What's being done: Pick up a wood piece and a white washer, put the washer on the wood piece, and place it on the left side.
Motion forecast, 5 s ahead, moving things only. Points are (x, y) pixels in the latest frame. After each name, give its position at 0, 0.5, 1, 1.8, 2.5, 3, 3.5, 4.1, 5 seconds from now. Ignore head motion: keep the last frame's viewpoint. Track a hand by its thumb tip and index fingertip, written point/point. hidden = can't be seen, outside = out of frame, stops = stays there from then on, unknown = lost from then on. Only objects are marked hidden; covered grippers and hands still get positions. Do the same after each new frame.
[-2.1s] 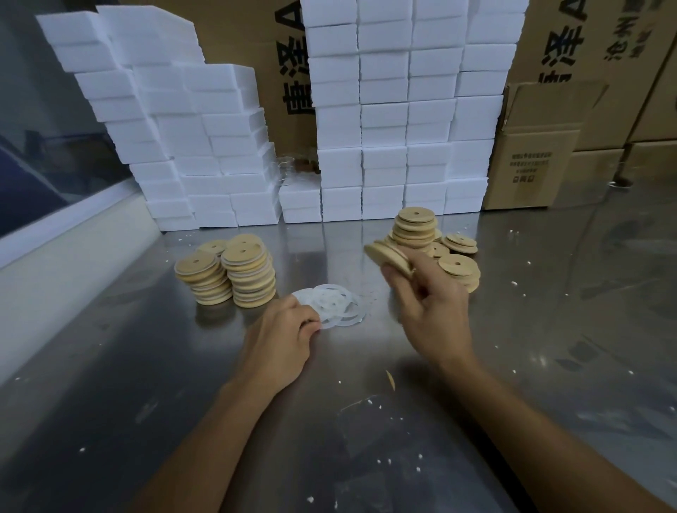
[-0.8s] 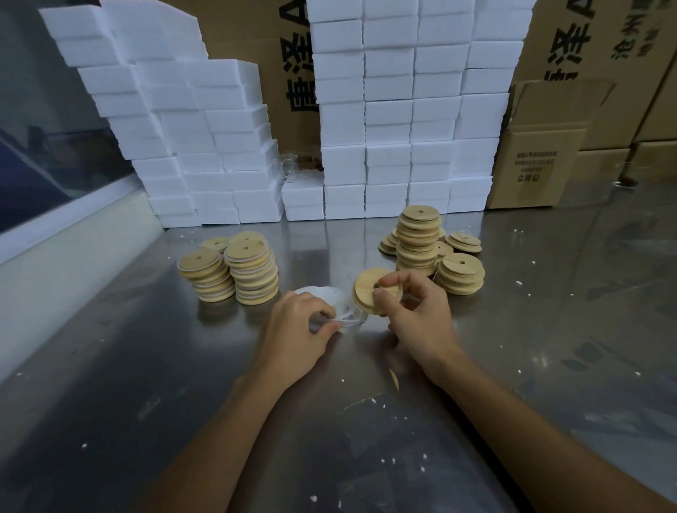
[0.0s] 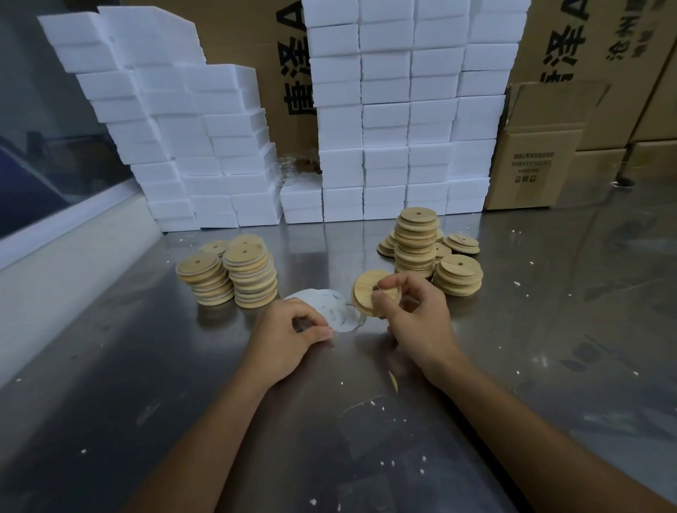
round wooden lid with hole: (373, 291) (372, 289) (348, 310) (343, 317) (335, 317) stops
white ring washer: (326, 320) (320, 313) (345, 324) (343, 321) (334, 322) stops
left hand: (331, 331)/(328, 329) (314, 304)/(319, 306) (326, 301)/(325, 307) (320, 302)/(327, 306) (309, 316)/(309, 320) (322, 308)/(326, 307) stops
right hand: (375, 294)/(378, 286) (384, 289)/(373, 287) (358, 299)/(359, 307) (359, 300)/(358, 307) (356, 311)/(358, 315) (354, 315)/(347, 310) (357, 316)/(355, 314) (361, 312)/(357, 310) (355, 312)/(355, 313)

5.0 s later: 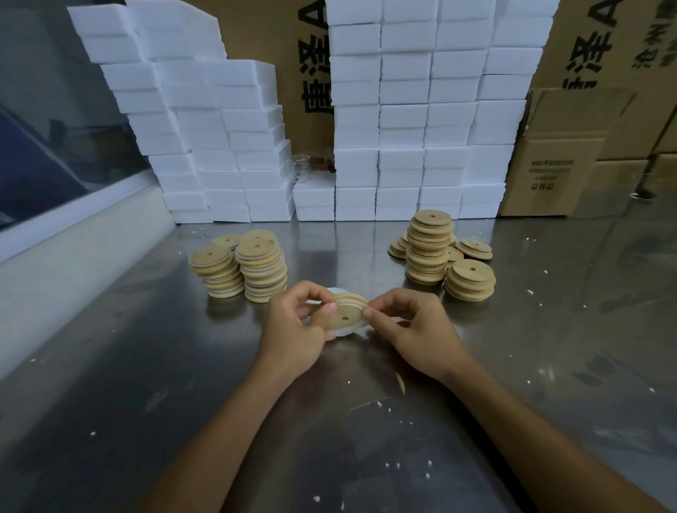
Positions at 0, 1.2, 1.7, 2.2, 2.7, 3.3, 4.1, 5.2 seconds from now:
round wooden lid with hole: (346, 313) (352, 313) (350, 316) (351, 312) (351, 316) (343, 313) (361, 303) (301, 241)
white ring washer: (346, 318) (353, 316) (351, 320) (351, 314) (352, 315) (344, 312) (361, 304) (303, 243)
left hand: (329, 306)/(331, 306) (343, 306)/(339, 304) (338, 308)/(335, 307) (338, 306)/(335, 304) (332, 307)/(331, 308) (325, 299)/(323, 302) (339, 311)/(337, 317) (285, 265)/(290, 264)
right hand: (365, 312)/(365, 313) (366, 308)/(368, 304) (368, 310)/(370, 309) (368, 306)/(368, 305) (376, 308)/(376, 310) (372, 311)/(370, 317) (384, 295)/(380, 301) (356, 310)/(356, 296)

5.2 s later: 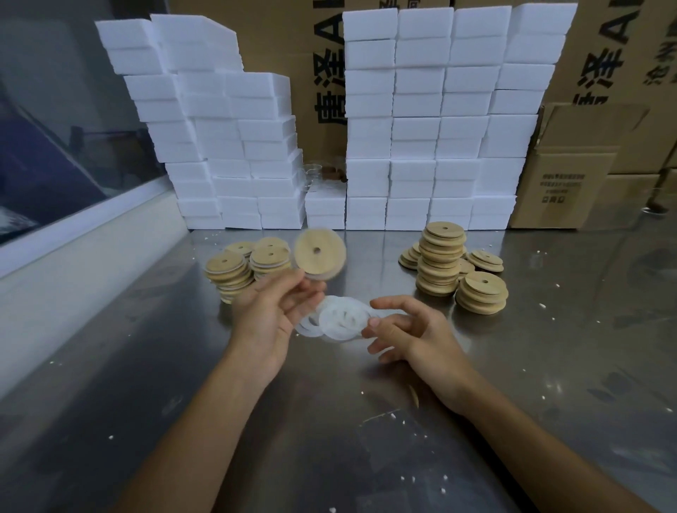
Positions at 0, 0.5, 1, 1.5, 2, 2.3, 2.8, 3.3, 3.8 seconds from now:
round wooden lid with hole: (319, 253) (219, 257) (228, 258) (231, 253) stops
white ring washer: (319, 254) (219, 259) (227, 261) hidden hidden hidden hidden hidden hidden
round wooden lid with hole: (484, 285) (484, 285) (484, 285) (484, 285) (484, 285) (476, 286) (474, 290) (433, 280) (372, 319)
white ring washer: hidden hidden hidden hidden hidden hidden (335, 315) (345, 315) (353, 329)
left hand: (301, 275)/(307, 274) (214, 271)/(215, 276) (220, 269)/(222, 273) (246, 286)/(254, 279) (293, 308)/(301, 304) (348, 335)/(347, 325) (332, 327)/(336, 329) (340, 303)/(344, 308) (345, 307)/(358, 313)
right hand: (371, 321)/(370, 307) (374, 325)/(370, 327) (373, 326)/(369, 331) (373, 327)/(369, 333) (440, 291)/(441, 291) (444, 307)/(460, 274) (456, 297)/(473, 287) (432, 288)/(435, 276) (368, 314)/(370, 316)

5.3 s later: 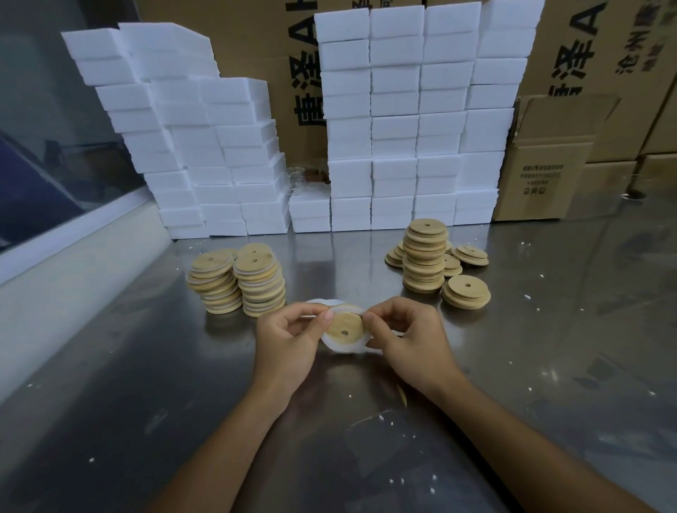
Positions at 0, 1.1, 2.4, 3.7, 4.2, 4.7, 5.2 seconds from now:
left hand: (328, 314)/(330, 312) (324, 321)/(326, 316) (334, 321)/(335, 320) (331, 328)/(330, 329) (330, 330)/(329, 331) (337, 320)/(340, 316) (339, 323)/(340, 316)
right hand: (367, 316)/(365, 320) (364, 323)/(361, 323) (362, 330)/(359, 327) (366, 329)/(367, 327) (371, 322)/(371, 323) (357, 324)/(358, 312) (369, 315)/(361, 306)

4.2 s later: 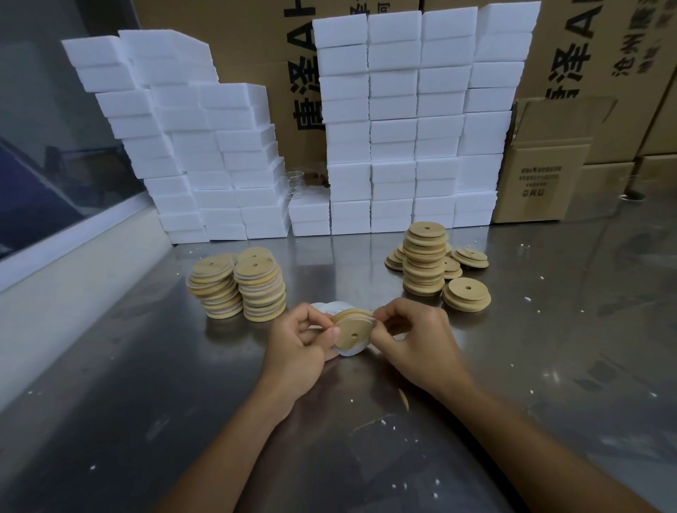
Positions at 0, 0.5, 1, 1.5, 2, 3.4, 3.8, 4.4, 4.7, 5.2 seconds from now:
round wooden lid with hole: (352, 330) (348, 326) (351, 329) (351, 329) (350, 328) (342, 318) (348, 316) (355, 305) (358, 310) (358, 317)
white ring washer: (352, 335) (348, 334) (352, 333) (352, 333) (350, 329) (342, 318) (348, 315) (356, 307) (359, 311) (357, 317)
left hand: (331, 334)/(330, 335) (338, 324)/(341, 320) (340, 327)/(341, 320) (333, 332)/(332, 330) (332, 329)/(329, 331) (321, 320)/(318, 321) (322, 326)/(320, 324) (335, 324)/(335, 328) (339, 326)/(334, 326) (329, 320)/(330, 326)
right hand: (373, 325)/(373, 327) (358, 328)/(359, 316) (370, 319)/(362, 310) (374, 322)/(371, 326) (368, 321)/(368, 320) (367, 329)/(365, 329) (372, 321)/(371, 319) (359, 316)/(365, 290) (367, 323)/(360, 293) (384, 325)/(347, 294)

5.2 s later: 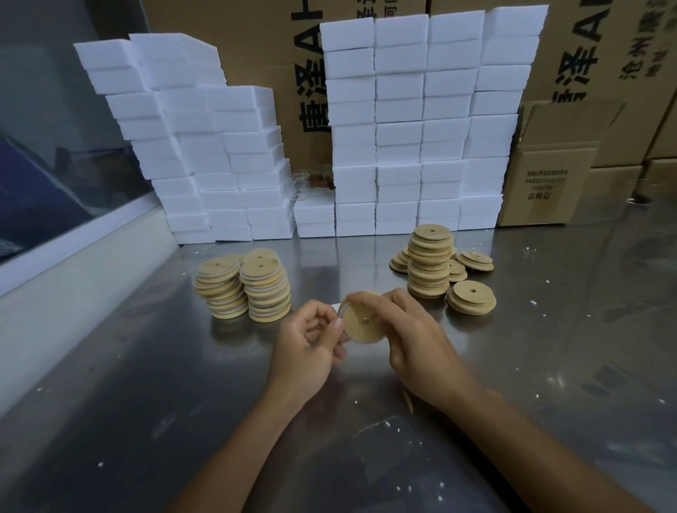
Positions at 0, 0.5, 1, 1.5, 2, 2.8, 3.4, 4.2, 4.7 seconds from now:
round wooden lid with hole: (363, 318) (290, 256) (254, 257) (260, 249) stops
white ring washer: (362, 318) (291, 257) hidden hidden hidden hidden hidden hidden hidden
round wooden lid with hole: (473, 293) (473, 293) (473, 293) (473, 293) (473, 293) (463, 299) (439, 302) (381, 335) (374, 330)
white ring washer: hidden hidden hidden hidden hidden (321, 321) (329, 322) (376, 339) (373, 337)
left hand: (334, 321)/(335, 327) (273, 273)/(282, 279) (252, 264)/(255, 266) (253, 265)/(262, 262) (305, 306)/(317, 299) (332, 331)/(326, 331) (315, 311)/(320, 320) (359, 324)/(362, 332) (356, 322)/(352, 325)
right hand: (389, 327)/(352, 295) (383, 308)/(376, 310) (382, 310)/(377, 316) (379, 312)/(375, 320) (397, 302)/(391, 310) (444, 311)/(457, 294) (419, 308)/(439, 288) (389, 306)/(371, 319) (375, 325)/(367, 313)

